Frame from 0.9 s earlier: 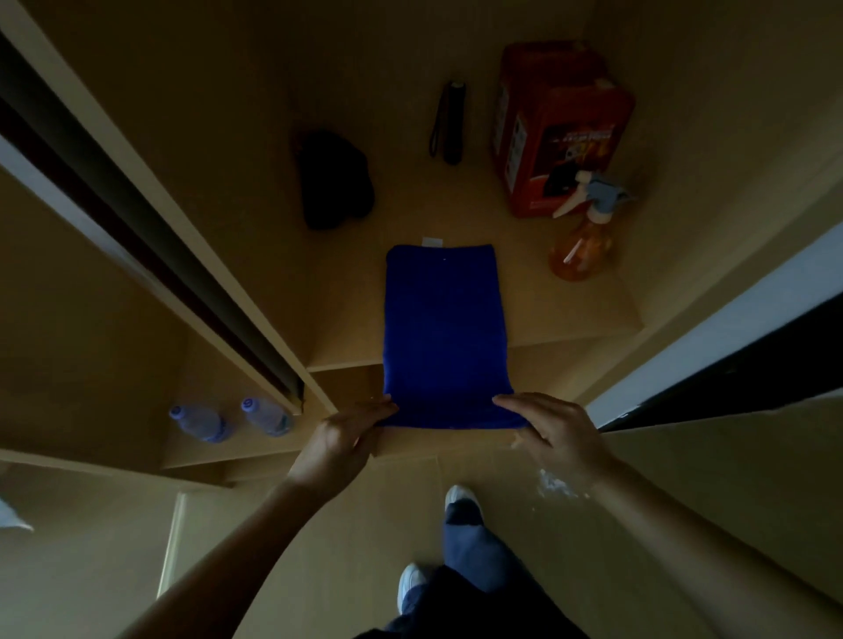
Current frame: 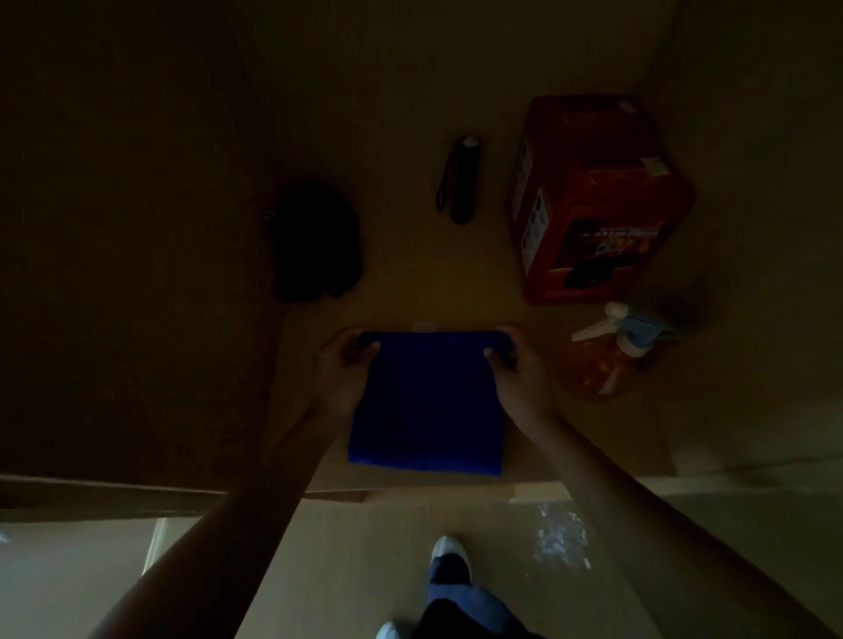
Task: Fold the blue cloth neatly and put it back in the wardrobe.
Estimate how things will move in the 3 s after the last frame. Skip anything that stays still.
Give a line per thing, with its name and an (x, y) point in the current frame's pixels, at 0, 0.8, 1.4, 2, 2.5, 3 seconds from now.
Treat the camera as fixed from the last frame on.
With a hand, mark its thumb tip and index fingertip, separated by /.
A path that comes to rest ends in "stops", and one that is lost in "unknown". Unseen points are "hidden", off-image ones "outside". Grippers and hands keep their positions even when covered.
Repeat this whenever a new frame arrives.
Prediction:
blue cloth: (429, 401) (422, 406) (419, 413) (349, 371) stops
left hand: (374, 341)/(369, 332) (410, 387)/(407, 346) (405, 413)/(398, 364) (338, 359)/(325, 321) (328, 356)/(319, 318) (331, 356)/(319, 322)
right hand: (486, 342)/(485, 332) (427, 397)/(437, 352) (423, 402)/(444, 359) (347, 358)/(368, 317) stops

